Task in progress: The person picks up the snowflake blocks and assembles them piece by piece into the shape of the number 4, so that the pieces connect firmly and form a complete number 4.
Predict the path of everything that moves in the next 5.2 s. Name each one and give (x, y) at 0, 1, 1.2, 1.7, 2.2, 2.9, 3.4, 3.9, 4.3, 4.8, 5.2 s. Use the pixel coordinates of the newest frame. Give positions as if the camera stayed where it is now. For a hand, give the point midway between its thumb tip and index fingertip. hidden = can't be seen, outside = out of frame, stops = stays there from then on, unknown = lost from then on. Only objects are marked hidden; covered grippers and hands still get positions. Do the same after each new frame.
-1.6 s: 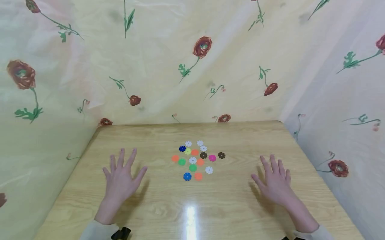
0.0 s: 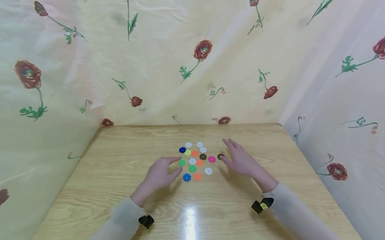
blue snowflake block: (187, 177) (187, 176) (187, 176) (187, 177) (183, 172) (187, 149) (189, 144) (194, 143) (195, 144) stops
brown snowflake block: (221, 157) (220, 158) (221, 158) (223, 157) (228, 156) (214, 141) (205, 142) (201, 143) stops
left hand: (188, 164) (198, 175) (196, 177) (195, 179) (190, 175) (193, 150) (196, 143) (200, 142) (200, 143) stops
right hand: (228, 147) (223, 157) (225, 158) (228, 158) (230, 157) (221, 141) (213, 143) (209, 146) stops

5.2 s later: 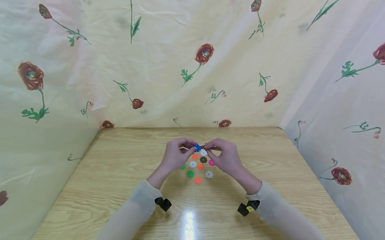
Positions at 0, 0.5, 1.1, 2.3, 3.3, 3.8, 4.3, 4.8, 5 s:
blue snowflake block: (198, 148) (199, 148) (198, 147) (192, 143) (186, 144) stops
brown snowflake block: (203, 147) (203, 148) (202, 146) (197, 142) stops
left hand: (203, 147) (204, 147) (204, 147) (201, 145) (195, 146) stops
right hand: (211, 149) (211, 150) (211, 150) (208, 144) (219, 154) (219, 158) (218, 162) stops

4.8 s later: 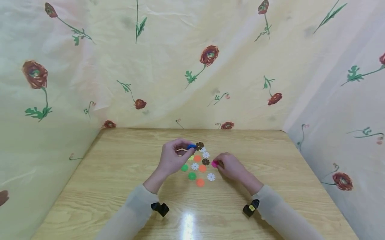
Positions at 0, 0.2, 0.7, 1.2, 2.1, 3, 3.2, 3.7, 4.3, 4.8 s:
pink snowflake block: (215, 164) (215, 163) (219, 162) (226, 148) (220, 141) (212, 144) (212, 144) (213, 144) (212, 145) (211, 139)
right hand: (222, 165) (221, 165) (223, 164) (230, 150) (225, 142) (218, 144) (218, 145) (219, 145) (219, 146) (218, 140)

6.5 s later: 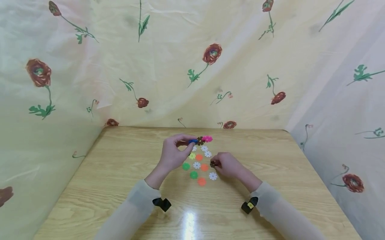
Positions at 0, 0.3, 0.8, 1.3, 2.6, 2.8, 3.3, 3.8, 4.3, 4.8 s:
blue snowflake block: (193, 141) (191, 139) (192, 139) (193, 140) (197, 144) (196, 146) (197, 153) (196, 153) (195, 148) (194, 145)
brown snowflake block: (200, 141) (199, 140) (200, 140) (202, 140) (205, 144) (204, 146) stops
pink snowflake block: (208, 139) (206, 139) (208, 139) (209, 140) (211, 143) (210, 144) (209, 149) (209, 149) (210, 146) (208, 144)
brown snowflake block: (213, 163) (216, 164) (220, 153) (222, 140) (217, 142) (216, 144) (215, 147) (214, 148) (216, 146) (216, 145)
left hand: (202, 142) (201, 141) (202, 141) (203, 141) (209, 145) (212, 146) (217, 151) (216, 152) (215, 149) (212, 147)
right hand: (219, 165) (222, 166) (225, 154) (229, 138) (224, 140) (223, 142) (221, 146) (220, 147) (224, 145) (226, 142)

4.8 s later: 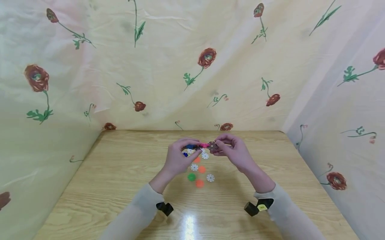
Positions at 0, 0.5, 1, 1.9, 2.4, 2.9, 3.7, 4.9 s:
green snowflake block: (191, 177) (191, 177) (191, 177) (193, 178) (202, 165) (217, 147) (220, 141) (213, 145)
right hand: (222, 143) (215, 156) (199, 175) (198, 180) (206, 167) (221, 148) (226, 141) (221, 145)

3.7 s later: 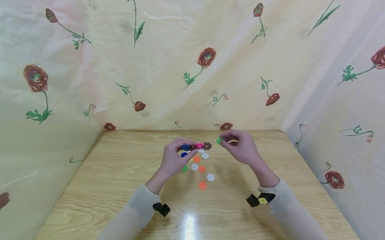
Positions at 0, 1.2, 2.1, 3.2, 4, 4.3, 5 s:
brown snowflake block: (208, 146) (207, 146) (203, 149) (203, 149) (205, 143) (205, 143) (201, 141)
green snowflake block: (220, 141) (213, 144) (210, 148) (210, 148) (211, 140) (210, 140) (207, 138)
right hand: (226, 140) (221, 144) (219, 148) (219, 150) (220, 142) (219, 141) (220, 135)

